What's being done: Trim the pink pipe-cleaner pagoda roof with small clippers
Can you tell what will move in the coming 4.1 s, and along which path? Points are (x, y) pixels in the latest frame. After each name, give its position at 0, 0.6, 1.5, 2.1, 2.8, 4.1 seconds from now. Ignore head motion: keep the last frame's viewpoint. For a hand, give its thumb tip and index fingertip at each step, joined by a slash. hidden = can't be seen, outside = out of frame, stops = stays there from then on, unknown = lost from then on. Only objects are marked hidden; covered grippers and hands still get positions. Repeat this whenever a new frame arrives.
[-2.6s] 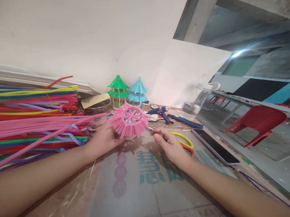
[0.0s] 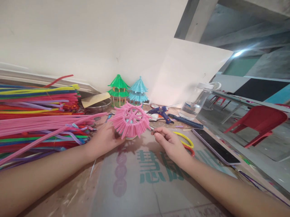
left hand: (126, 133)/(128, 129) (124, 131)/(128, 124) (125, 132)/(129, 123) (126, 132)/(130, 123) (125, 132)/(130, 124) (126, 133)/(130, 126)

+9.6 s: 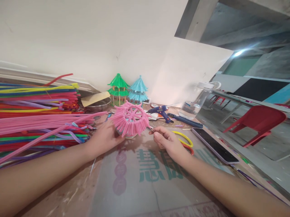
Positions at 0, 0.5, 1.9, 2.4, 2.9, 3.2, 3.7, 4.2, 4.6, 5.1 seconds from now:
left hand: (124, 133)/(127, 125) (124, 133)/(128, 125) (125, 131)/(126, 126) (123, 132)/(126, 125) (123, 132)/(126, 126) (124, 132)/(126, 126) (124, 132)/(126, 127) (125, 132)/(126, 126) (125, 132)/(127, 126) (122, 128)/(120, 128)
right hand: (151, 132)/(152, 135) (151, 132)/(152, 136) (149, 133)/(151, 135) (151, 131)/(153, 133) (152, 131)/(154, 132) (152, 132)/(153, 133) (153, 132)/(154, 132) (152, 132)/(153, 132) (153, 132)/(154, 133) (155, 126)/(153, 129)

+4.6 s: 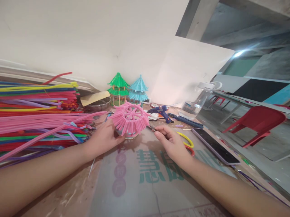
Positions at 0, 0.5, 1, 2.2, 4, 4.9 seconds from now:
small metal clippers: (153, 129) (156, 128) hidden (161, 129) hidden hidden
scissors with yellow and red handles: (183, 140) (183, 140) (183, 140) (174, 143) (184, 136) (184, 136)
left hand: (125, 132)/(126, 126) (122, 128)/(120, 128) (119, 128)/(116, 131) unknown
right hand: (153, 132)/(154, 133) (155, 126)/(153, 129) (143, 143)/(140, 145) (163, 139)/(157, 125) (142, 149)/(148, 155) (143, 147)/(147, 152)

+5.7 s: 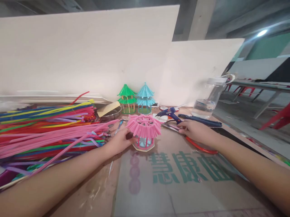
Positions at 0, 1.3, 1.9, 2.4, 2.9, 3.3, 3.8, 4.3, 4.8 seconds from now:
pink pipe-cleaner pagoda: (144, 131) (140, 126) (139, 125) (138, 126) (138, 125) stops
small metal clippers: (178, 125) (177, 121) (167, 128) (164, 136) (165, 137) (165, 134) stops
left hand: (138, 137)/(133, 138) (136, 135)/(133, 136) (134, 133)/(138, 128) (137, 133)/(142, 129) (134, 134)/(138, 132) (132, 134)/(132, 137) (133, 134)/(134, 136) stops
right hand: (178, 128)/(176, 128) (177, 121)/(174, 123) (168, 132)/(164, 138) (166, 138)/(162, 139) (165, 138)/(162, 136) (166, 135)/(164, 133) stops

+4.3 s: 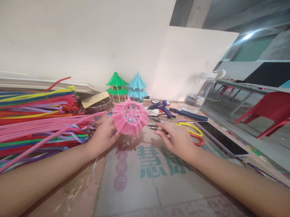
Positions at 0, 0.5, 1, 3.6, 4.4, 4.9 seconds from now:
small metal clippers: (156, 128) (156, 128) (156, 128) (153, 131) stops
left hand: (121, 129)/(123, 131) (122, 128)/(123, 130) (123, 127)/(123, 131) (125, 127)/(127, 129) (121, 128)/(127, 122) (122, 127)/(127, 118)
right hand: (155, 130)/(154, 129) (156, 129)/(154, 128) (156, 130)/(154, 127) (153, 133)/(151, 139) (151, 132)/(147, 140) (153, 130)/(148, 138)

